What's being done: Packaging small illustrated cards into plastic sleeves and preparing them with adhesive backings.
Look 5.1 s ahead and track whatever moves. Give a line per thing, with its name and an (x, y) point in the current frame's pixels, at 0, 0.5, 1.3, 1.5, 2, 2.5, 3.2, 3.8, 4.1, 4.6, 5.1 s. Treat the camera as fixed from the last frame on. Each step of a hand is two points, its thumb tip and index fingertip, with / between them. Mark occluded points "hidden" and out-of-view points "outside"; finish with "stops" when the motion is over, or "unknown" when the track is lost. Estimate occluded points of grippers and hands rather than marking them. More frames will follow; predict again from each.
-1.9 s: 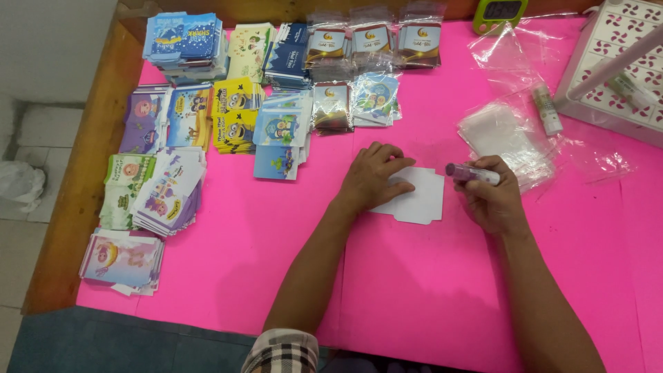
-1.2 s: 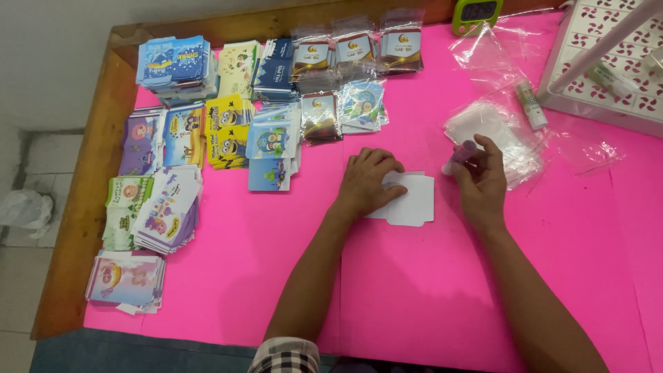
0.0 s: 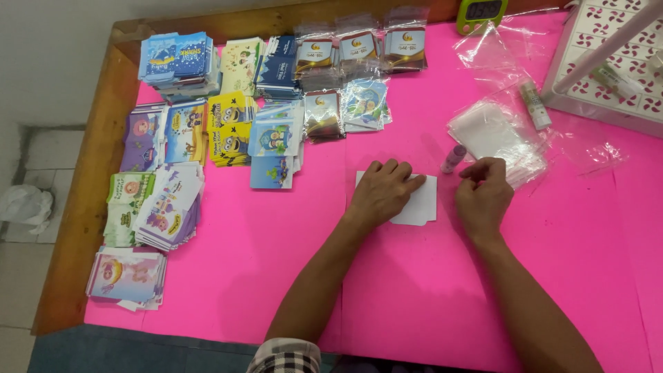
left hand: (407, 181)/(420, 177) (405, 182)/(421, 176) (418, 187)/(422, 180) (418, 186)/(420, 183) (411, 185)/(412, 186) (411, 188)/(410, 183) (405, 175)/(411, 169) (384, 161)/(377, 153) (386, 161)/(377, 161) (380, 174)/(393, 153) (397, 186)/(411, 166)
right hand: (473, 182)/(473, 171) (457, 188)/(447, 188) (446, 191)/(437, 186) (438, 192)/(434, 186) (429, 191)/(429, 183) (422, 210)/(423, 193) (422, 219)/(417, 189) (420, 219)/(416, 187) (418, 218)/(416, 185) (418, 217)/(418, 174) (428, 214)/(421, 171)

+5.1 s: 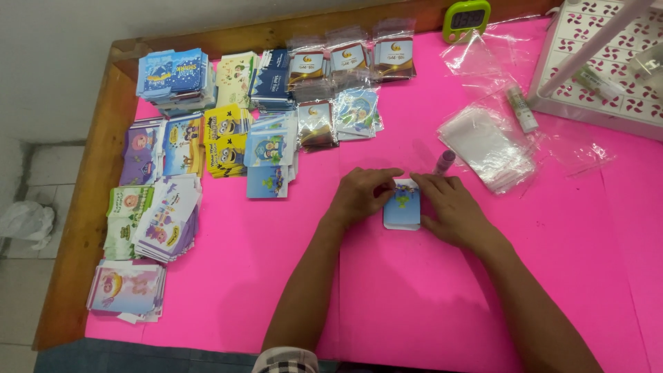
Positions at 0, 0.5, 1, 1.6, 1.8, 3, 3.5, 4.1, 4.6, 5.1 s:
blue illustrated card envelope: (402, 205) (401, 204) (403, 204) (403, 205) (403, 205) (410, 206) (408, 180) (406, 182) (403, 184) (400, 179)
clear plastic sleeve: hidden hidden hidden hidden hidden hidden hidden (485, 145) (495, 154) (408, 194)
left hand: (390, 191)/(402, 171) (386, 173)/(388, 152) (387, 193)/(395, 152) (388, 226)/(402, 178) (391, 215)/(400, 172) (381, 166)/(384, 146) (393, 187)/(392, 148) (392, 183)/(398, 162) (389, 186)/(401, 178) (390, 174)/(397, 176)
right hand: (421, 218)/(413, 176) (409, 214)/(406, 183) (409, 213)/(408, 183) (410, 214)/(408, 183) (408, 214)/(408, 182) (421, 196)/(420, 192) (474, 167)/(484, 161) (483, 167)/(480, 163) (486, 168)/(476, 171) (403, 209)/(403, 203)

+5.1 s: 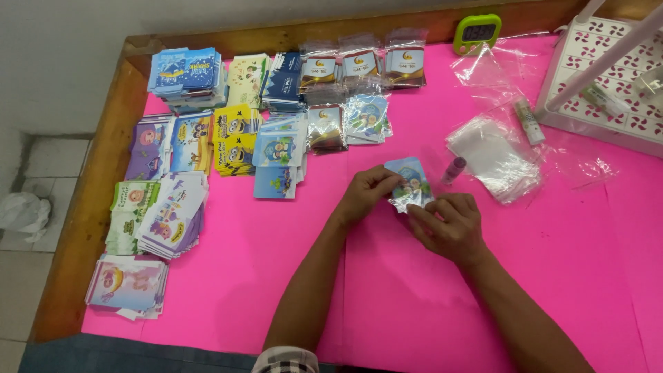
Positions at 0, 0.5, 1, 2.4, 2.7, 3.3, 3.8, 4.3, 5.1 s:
blue illustrated card envelope: (408, 184) (384, 172) (389, 163) (403, 178) (400, 167) (399, 179) (397, 184) (394, 195) (407, 188)
clear plastic sleeve: (416, 199) (407, 200) (395, 198) (414, 233) (410, 231) (411, 230) (416, 230) (411, 232) (411, 222)
left hand: (399, 179)/(405, 182) (376, 168)/(378, 173) (357, 154)/(386, 159) (396, 180)/(402, 178) (393, 180)/(395, 154) (389, 191)/(389, 148) (387, 195)/(392, 154) (387, 183)/(393, 164) (391, 178)/(396, 159)
right hand: (410, 213)/(411, 208) (423, 221)/(436, 225) (428, 205)/(422, 203) (409, 207)/(412, 203) (407, 211)/(410, 205) (402, 210)/(405, 205) (404, 208)/(408, 208) (406, 215)/(410, 214) (416, 198)/(416, 195)

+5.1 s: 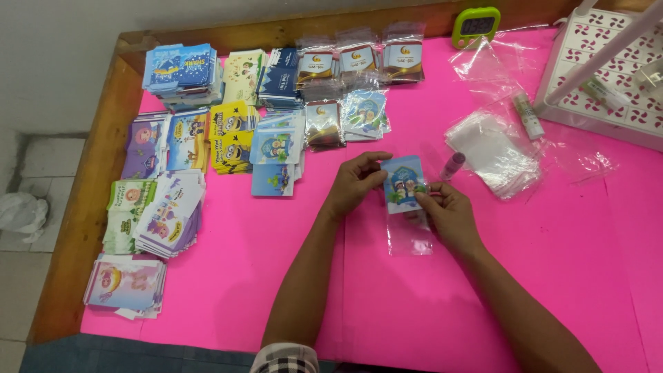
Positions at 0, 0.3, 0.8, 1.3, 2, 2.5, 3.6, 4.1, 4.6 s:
blue illustrated card envelope: (404, 184) (406, 192) (407, 189) (408, 191) (409, 195) (410, 199) (410, 203) (410, 206) (409, 200)
clear plastic sleeve: (408, 219) (409, 219) (412, 217) (412, 215) (412, 214) (412, 214) (411, 212) (410, 211) (411, 204)
left hand: (388, 174)/(393, 155) (389, 179)/(397, 164) (387, 176)/(394, 162) (391, 173)/(396, 161) (398, 187)/(402, 168) (397, 186)/(402, 172) (401, 192)/(403, 168) (401, 193)/(403, 174) (397, 181)/(401, 173)
right hand: (413, 195)/(413, 191) (411, 194)/(416, 191) (412, 212)/(415, 184) (412, 210)/(417, 179) (411, 209)/(420, 175) (412, 213)/(421, 172) (411, 210)/(422, 173) (412, 209)/(422, 177) (415, 212)/(416, 178)

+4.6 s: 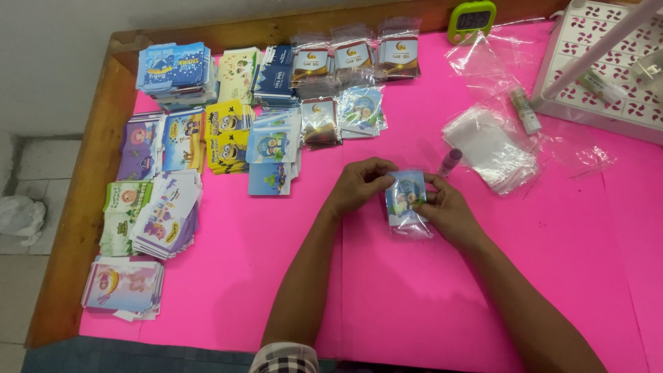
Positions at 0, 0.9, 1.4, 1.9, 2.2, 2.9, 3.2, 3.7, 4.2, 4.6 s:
blue illustrated card envelope: (406, 198) (404, 201) (406, 205) (403, 201) (398, 202) (390, 206) (392, 205) (394, 206) stops
clear plastic sleeve: (408, 202) (405, 199) (406, 201) (403, 197) (399, 197) (391, 202) (393, 202) (394, 202) stops
right hand: (412, 209)/(413, 176) (409, 210)/(403, 195) (407, 206)/(401, 195) (406, 208)/(402, 198) (405, 208)/(402, 199) (402, 218)/(396, 205) (406, 206)/(401, 191) stops

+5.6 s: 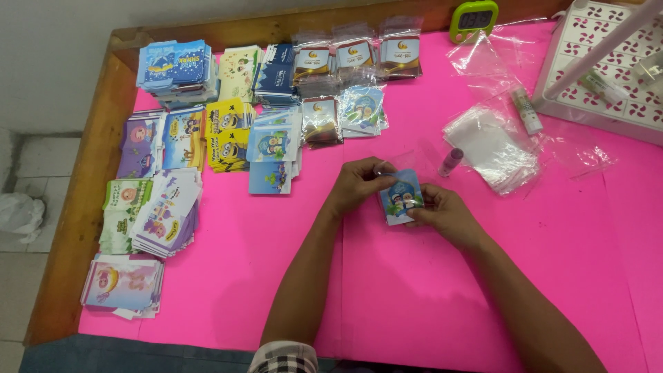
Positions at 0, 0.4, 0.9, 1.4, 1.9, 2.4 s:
blue illustrated card envelope: (401, 197) (400, 196) (405, 189) (407, 183) (398, 156) (369, 117)
clear plastic sleeve: (399, 192) (399, 192) (405, 180) (409, 174) (399, 146) (370, 110)
left hand: (397, 181)/(397, 168) (393, 180)/(395, 169) (389, 176)/(385, 141) (392, 188)/(389, 142) (385, 170)/(378, 134) (359, 130)/(358, 126)
right hand: (406, 213)/(403, 194) (407, 206)/(403, 196) (411, 200)/(409, 193) (410, 195)/(418, 196) (418, 194)/(418, 176) (417, 197)/(412, 183)

